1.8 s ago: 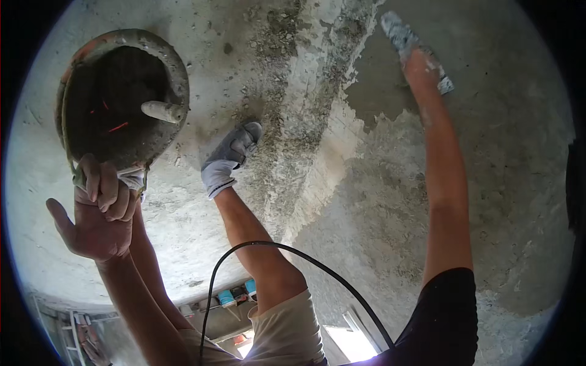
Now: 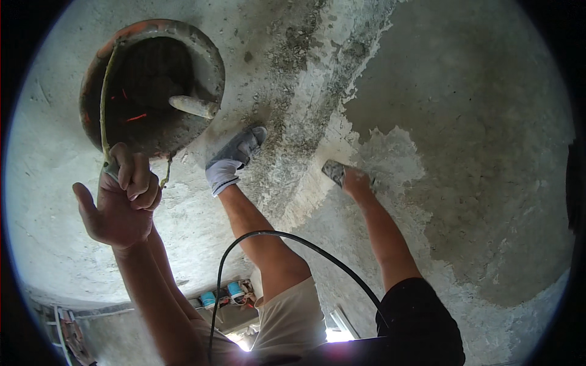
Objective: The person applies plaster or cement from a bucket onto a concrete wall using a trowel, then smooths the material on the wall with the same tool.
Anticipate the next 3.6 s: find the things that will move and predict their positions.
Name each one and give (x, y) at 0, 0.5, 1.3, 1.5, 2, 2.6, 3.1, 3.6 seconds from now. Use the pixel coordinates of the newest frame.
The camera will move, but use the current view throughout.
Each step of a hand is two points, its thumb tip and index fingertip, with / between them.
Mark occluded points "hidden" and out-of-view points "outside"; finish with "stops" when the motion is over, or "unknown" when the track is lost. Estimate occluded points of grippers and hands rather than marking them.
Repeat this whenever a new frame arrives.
orange mortar bucket with rope handle: (151, 90) (154, 93) (156, 97) (161, 98) (163, 96) (158, 92) (164, 92) (157, 181)
rectangular finishing trowel: (349, 178) (372, 154) (351, 165) (366, 146) (348, 173) (352, 194) (398, 91) (313, 181)
rounded trowel with wooden handle: (176, 102) (177, 104) (179, 106) (183, 108) (185, 106) (182, 103) (188, 102) hidden
right hand: (349, 181)/(353, 173) (373, 160)/(376, 153) (349, 167)/(350, 158) (370, 156)/(373, 144) (345, 169)/(347, 167) (344, 194)/(351, 187) (389, 95)/(392, 89) (321, 173)/(321, 164)

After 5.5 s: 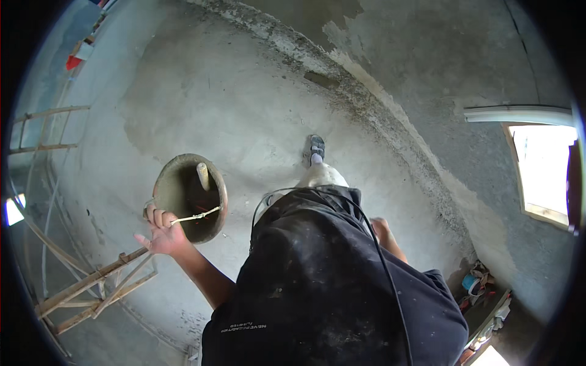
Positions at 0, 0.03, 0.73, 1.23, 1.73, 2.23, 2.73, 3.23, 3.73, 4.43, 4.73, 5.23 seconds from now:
orange mortar bucket with rope handle: (190, 198) (186, 201) (182, 249) (220, 258) (222, 272) (234, 261) (233, 260) (231, 265) (239, 271) (241, 268) (240, 266) (246, 255)
rounded trowel with wooden handle: (204, 181) (200, 185) (203, 248) (262, 217) (253, 242) (251, 243) (251, 225) (247, 247) (256, 223) (276, 231) (271, 207) (268, 202)
left hand: (134, 237)/(148, 221) (134, 241)/(148, 226) (150, 279)/(175, 262) (194, 306)/(234, 296) (232, 295)/(277, 294) (288, 291)/(304, 299) (273, 286)/(299, 291) (265, 291)/(296, 287) (281, 302)/(301, 300) (285, 299)/(309, 290) (283, 303)/(308, 291) (291, 289)/(313, 280)
right hand: (369, 219)/(369, 223) (367, 216)/(366, 220) (325, 181)/(327, 177) (276, 226)/(276, 221) (290, 252)/(290, 234) (273, 242)/(265, 233) (286, 229)/(279, 217) (275, 246)/(278, 238) (284, 230)/(270, 220) (301, 226)/(293, 219) (297, 219)/(292, 210) (303, 210)/(292, 203)

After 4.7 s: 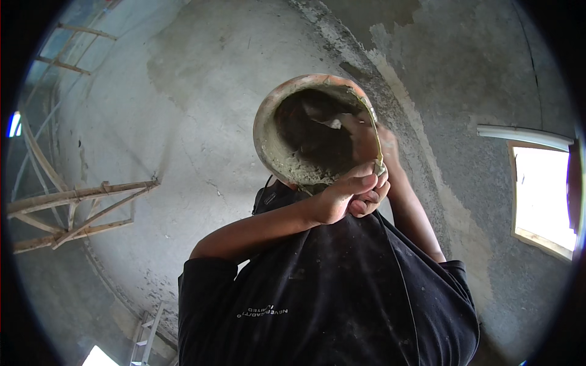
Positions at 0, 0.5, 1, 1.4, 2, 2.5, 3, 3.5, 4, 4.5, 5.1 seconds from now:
orange mortar bucket with rope handle: (316, 133) (324, 125) (376, 93) (419, 79) (423, 65) (414, 67) (425, 73) (428, 85) (419, 80) (414, 77) (421, 79)
rounded trowel with wooden handle: (328, 121) (324, 118) (356, 112) (383, 123) hidden hidden (378, 118) (392, 118) (409, 115) (402, 107) (412, 107)
left hand: (372, 173)/(378, 187) (378, 162)/(382, 177) (426, 126)/(420, 143) (438, 85)/(444, 111) (444, 77)/(448, 100) (436, 74)/(439, 94) (451, 92)/(444, 106) (458, 107)/(452, 118) (463, 108)/(459, 119) (461, 98)/(455, 111) (457, 93)/(457, 112)
right hand: (351, 139)/(347, 129) (355, 135)/(348, 124) (385, 130)/(378, 116) (401, 126)/(403, 123) (413, 113)/(413, 111) (404, 102)/(401, 102) (389, 115)/(388, 114) (402, 121)/(401, 118) (423, 135)/(416, 113) (413, 118)/(406, 106) (431, 131)/(435, 113)

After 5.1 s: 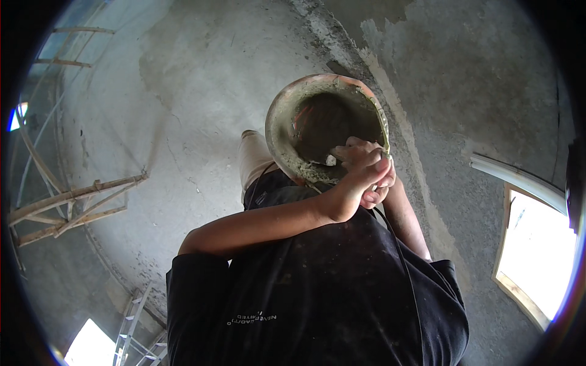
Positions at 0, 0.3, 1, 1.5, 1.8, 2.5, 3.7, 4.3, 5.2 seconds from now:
orange mortar bucket with rope handle: (327, 131) (332, 128) (308, 119) (314, 121) (322, 123) (333, 128) (317, 134) (332, 115) (317, 33)
rounded trowel with wooden handle: (328, 159) (344, 119) (318, 147) (323, 152) (325, 122) (336, 157) (298, 155) (343, 137) (324, 97)
left hand: (382, 157)/(391, 177) (388, 172)/(395, 189) (364, 154)/(377, 172) (357, 146)/(378, 167) (381, 164)/(388, 181) (415, 155)/(420, 188) (407, 151)/(406, 172) (266, 55)/(304, 78) outside/(295, 6)
right hand: (356, 190)/(359, 172) (371, 141)/(367, 127) (341, 151)/(336, 138) (337, 159)/(333, 147) (352, 136)/(342, 123) (363, 164)/(358, 156) (338, 161)/(334, 143) (373, 170)/(371, 156) (343, 117)/(349, 112)

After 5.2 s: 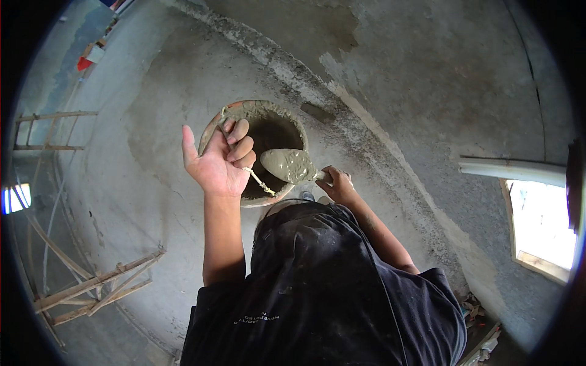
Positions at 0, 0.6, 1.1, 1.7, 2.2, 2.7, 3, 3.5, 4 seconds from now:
orange mortar bucket with rope handle: (255, 152) (249, 76) (275, 111) (281, 117) (279, 117) (277, 119) (276, 118) (274, 120) (270, 121)
rounded trowel with wooden handle: (297, 167) (302, 123) (331, 115) (346, 102) (340, 91) (348, 105) (339, 89) (329, 82) (334, 89)
left hand: (187, 124)/(227, 130) (234, 84)/(251, 91) (248, 118)/(262, 119) (259, 123)/(276, 122) (259, 125)/(276, 123) (258, 128)/(272, 130) (258, 127)/(271, 129) (255, 131)/(268, 133) (253, 139)/(266, 133)
right hand: (319, 182)/(324, 174) (317, 128)/(320, 121) (335, 122)/(339, 121) (351, 108)/(350, 114) (341, 102)/(346, 106) (350, 116)/(355, 119) (340, 100)/(347, 104) (331, 90)/(339, 93) (337, 97)/(342, 100)

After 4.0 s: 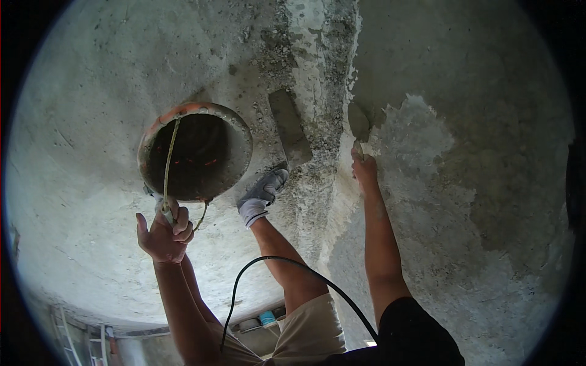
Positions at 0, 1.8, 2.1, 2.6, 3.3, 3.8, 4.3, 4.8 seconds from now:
orange mortar bucket with rope handle: (195, 152) (191, 156) (179, 162) (178, 169) (195, 161) (210, 159) (217, 154) (217, 152)
rounded trowel with wooden handle: (359, 128) (204, 165) (216, 139) (198, 172) (216, 171) (298, 153) (346, 100) (348, 101)
left hand: (134, 209)/(174, 209) (166, 210)/(181, 205) (189, 219)/(199, 210) (216, 225)/(224, 215) (200, 223)/(206, 209) (192, 220)/(200, 207) (197, 219)/(203, 207) (199, 218)/(204, 207)
right hand: (352, 148)/(353, 160) (236, 192)/(238, 170) (225, 163)/(220, 146) (205, 182)/(209, 172) (249, 194)/(250, 176) (304, 180)/(312, 172) (334, 123)/(334, 119) (343, 122)/(331, 117)

